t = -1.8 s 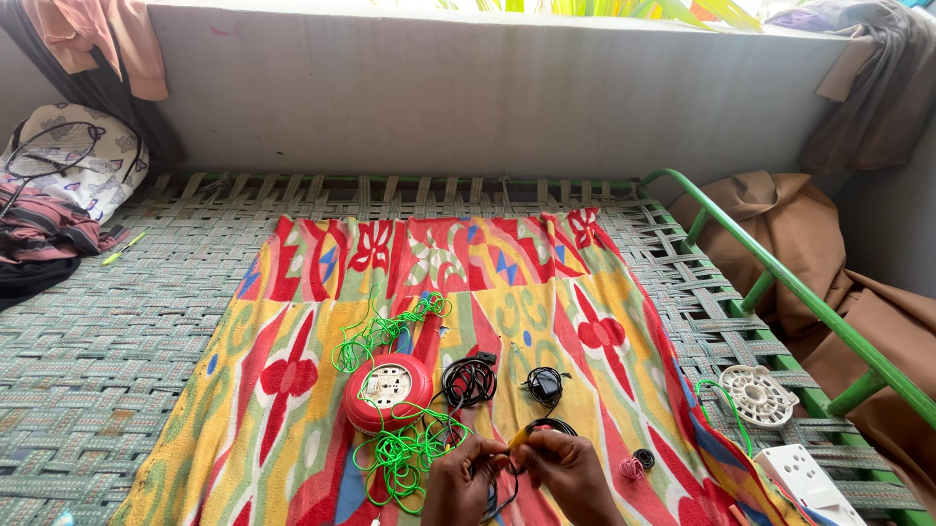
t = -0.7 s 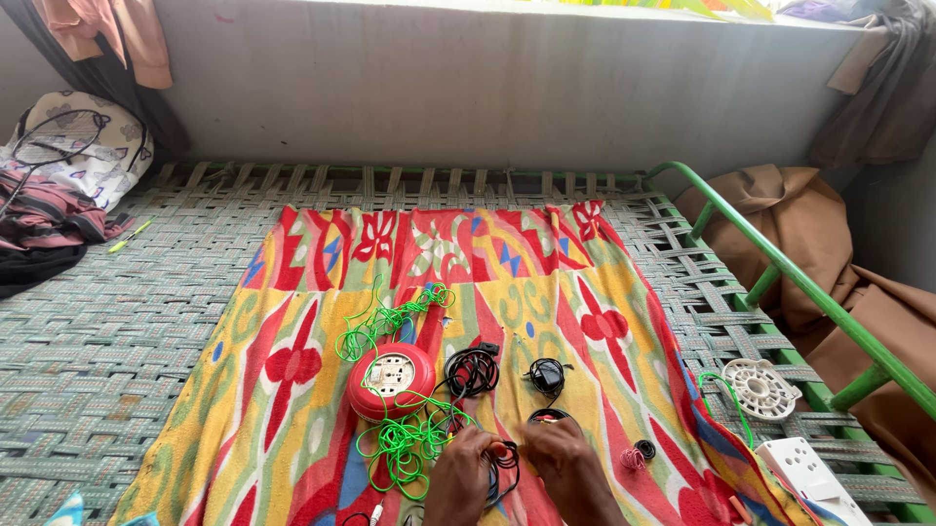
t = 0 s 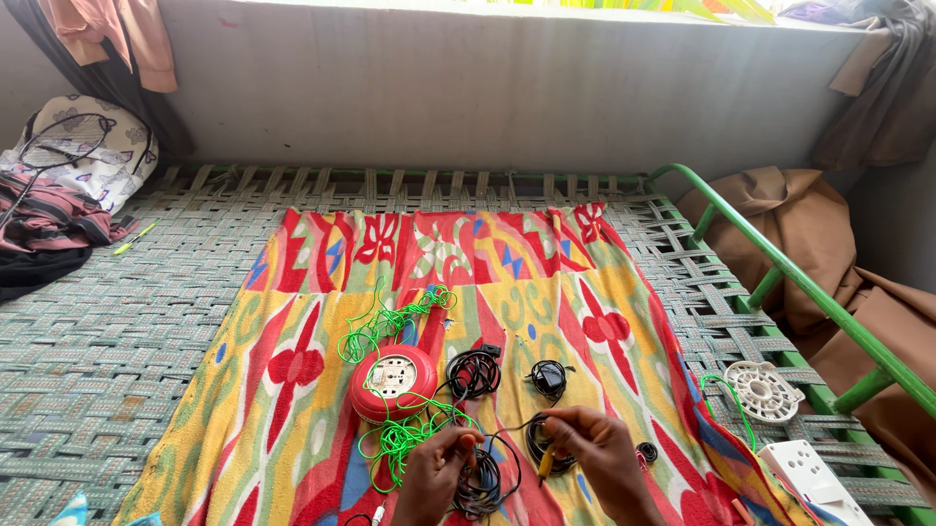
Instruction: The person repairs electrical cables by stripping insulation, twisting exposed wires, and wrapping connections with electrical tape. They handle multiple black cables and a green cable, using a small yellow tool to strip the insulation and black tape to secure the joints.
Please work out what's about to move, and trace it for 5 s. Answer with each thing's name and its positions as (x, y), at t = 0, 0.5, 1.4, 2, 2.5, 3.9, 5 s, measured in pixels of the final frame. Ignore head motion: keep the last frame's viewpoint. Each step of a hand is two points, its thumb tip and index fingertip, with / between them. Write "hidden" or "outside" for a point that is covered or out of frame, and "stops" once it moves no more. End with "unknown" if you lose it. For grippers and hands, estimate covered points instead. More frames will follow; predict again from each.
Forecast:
black cable with yellow plugs: (494, 456) (519, 445) (507, 435) (513, 437) (520, 429) stops
left hand: (471, 440)/(483, 441) (502, 449)/(506, 431) (504, 439)/(501, 432) (488, 439)/(499, 426) (509, 437)/(516, 422) (510, 432)/(516, 424) (515, 439)/(518, 424)
right hand: (553, 427)/(543, 420) (540, 436)/(530, 426) (523, 442)/(523, 437) (535, 433)/(528, 420) (545, 428)/(539, 419) (538, 439)/(535, 426) (545, 434)/(537, 421)

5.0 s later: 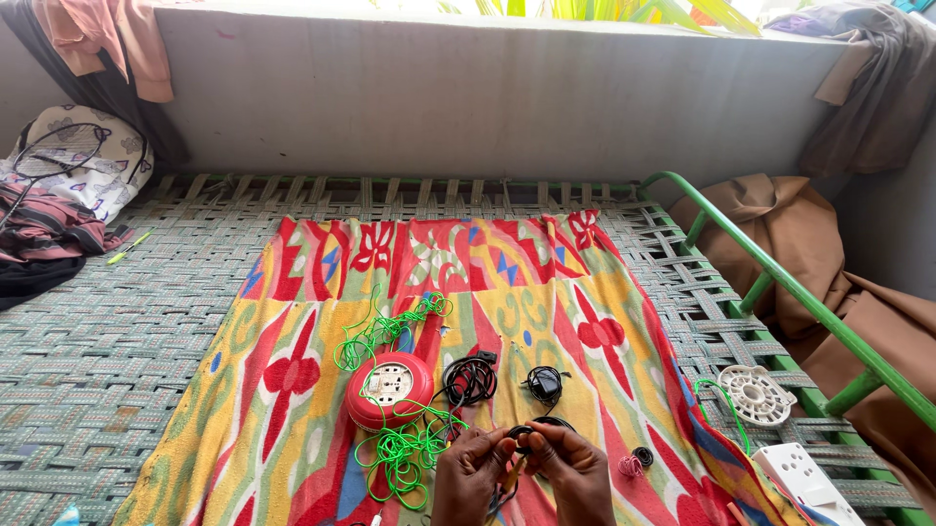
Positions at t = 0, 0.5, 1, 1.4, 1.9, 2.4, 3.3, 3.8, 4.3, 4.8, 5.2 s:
black cable with yellow plugs: (516, 438) (521, 460) (520, 440) (520, 435) (517, 447) (515, 442) (520, 439) (521, 446) (526, 436) (522, 451) (528, 442)
left hand: (509, 446)/(511, 431) (510, 459)/(512, 446) (504, 447)/(501, 444) (511, 448)/(507, 443) (510, 450)/(504, 451) (507, 448)/(506, 435) (520, 449)/(516, 429) (513, 453)/(513, 436) (522, 449)/(519, 425) (516, 456)/(511, 437) (518, 458)/(508, 462)
right hand: (539, 440)/(531, 427) (533, 459)/(521, 449) (544, 435)/(537, 424) (540, 441)/(535, 432) (523, 458)/(522, 436) (525, 447)/(521, 437) (541, 441)/(535, 426) (528, 453)/(524, 425) (543, 438)/(542, 419) (533, 453)/(528, 434) (547, 433)/(545, 420)

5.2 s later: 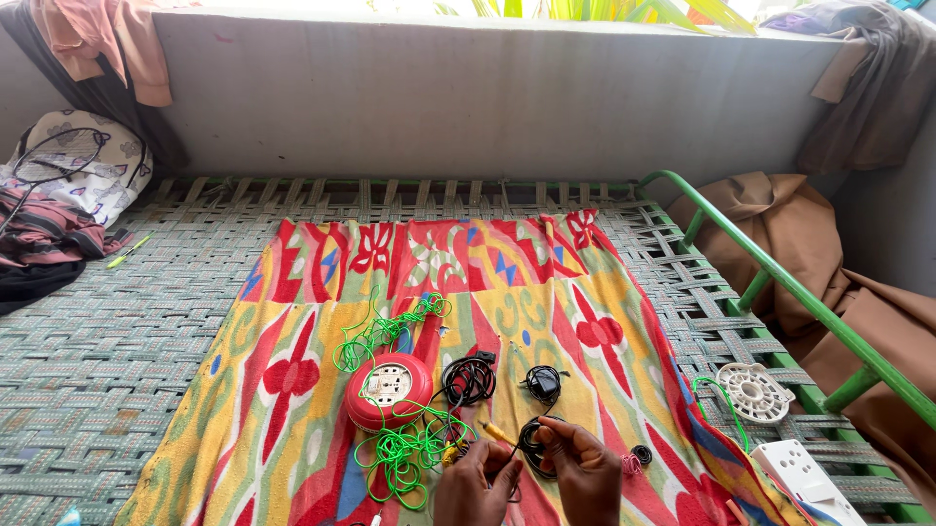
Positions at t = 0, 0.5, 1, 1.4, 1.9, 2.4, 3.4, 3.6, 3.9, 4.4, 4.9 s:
black cable with yellow plugs: (526, 441) (511, 441) (517, 446) (506, 444) (514, 435) (540, 431) (502, 440) (487, 446) (479, 452) (484, 439) (490, 438)
left hand: (517, 457)/(507, 461) (508, 444)/(509, 432) (511, 466)/(501, 430) (476, 445)/(473, 443) (390, 439)/(400, 444) (470, 469)/(442, 413) (490, 443)/(490, 425) (472, 446)/(475, 427) (468, 454)/(469, 439) (461, 445)/(465, 435) (482, 448)/(482, 428)
right hand: (546, 432)/(543, 419) (531, 452)/(526, 441) (534, 443)/(529, 428) (567, 422)/(562, 409) (617, 403)/(611, 392) (563, 425)/(558, 412) (517, 448)/(511, 438) (502, 454)/(501, 448) (487, 458)/(480, 430) (501, 435)/(495, 421) (510, 439)/(506, 426)

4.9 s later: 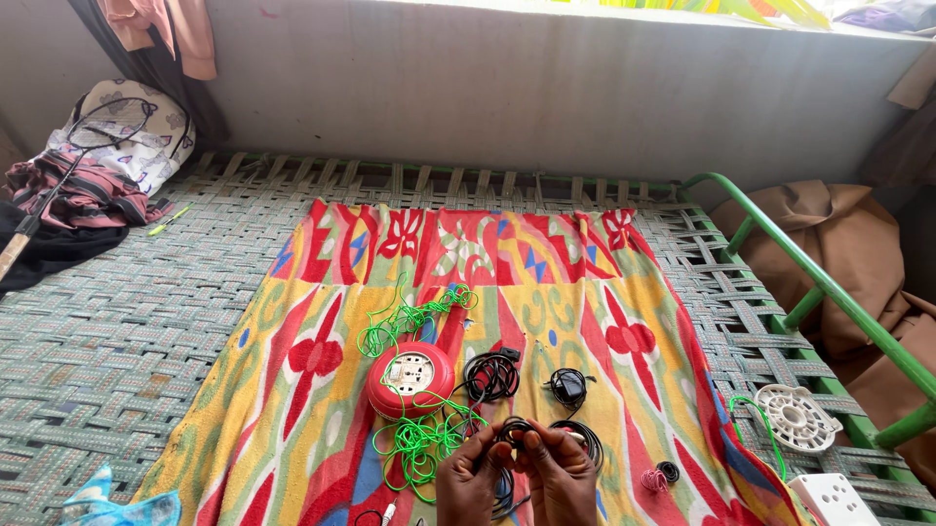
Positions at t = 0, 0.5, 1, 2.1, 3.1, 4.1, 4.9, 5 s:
right hand: (534, 439)/(530, 425) (519, 453)/(516, 428) (541, 433)/(535, 418) (529, 447)/(526, 425) (538, 434)/(528, 422) (537, 441)/(532, 423) (528, 451)/(526, 431) (529, 448)/(528, 428)

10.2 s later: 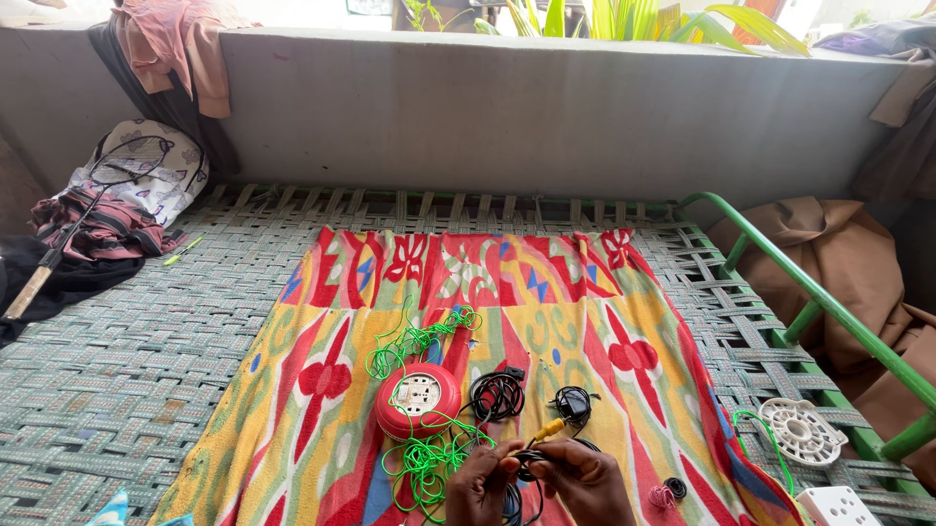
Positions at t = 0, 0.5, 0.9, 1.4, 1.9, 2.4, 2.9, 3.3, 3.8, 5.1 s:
black cable with yellow plugs: (526, 462) (518, 453) (523, 464) (537, 454) (531, 466) (536, 455) (534, 455) (530, 449) (531, 451) (550, 453)
left hand: (515, 458)/(518, 444) (509, 457)/(507, 436) (511, 467)/(512, 445) (531, 458)/(530, 439) (522, 470)/(525, 447) (517, 465)/(523, 441) (520, 461)/(508, 441) (512, 459)/(513, 437) (511, 458)/(518, 436) (535, 470)/(538, 437)
right hand: (538, 466)/(533, 452) (536, 463)/(531, 450) (531, 477)/(527, 445) (555, 457)/(550, 438) (540, 473)/(539, 446) (547, 466)/(547, 442) (548, 462)/(547, 439) (545, 460)/(543, 435) (544, 463)/(544, 437) (570, 459)/(562, 437)

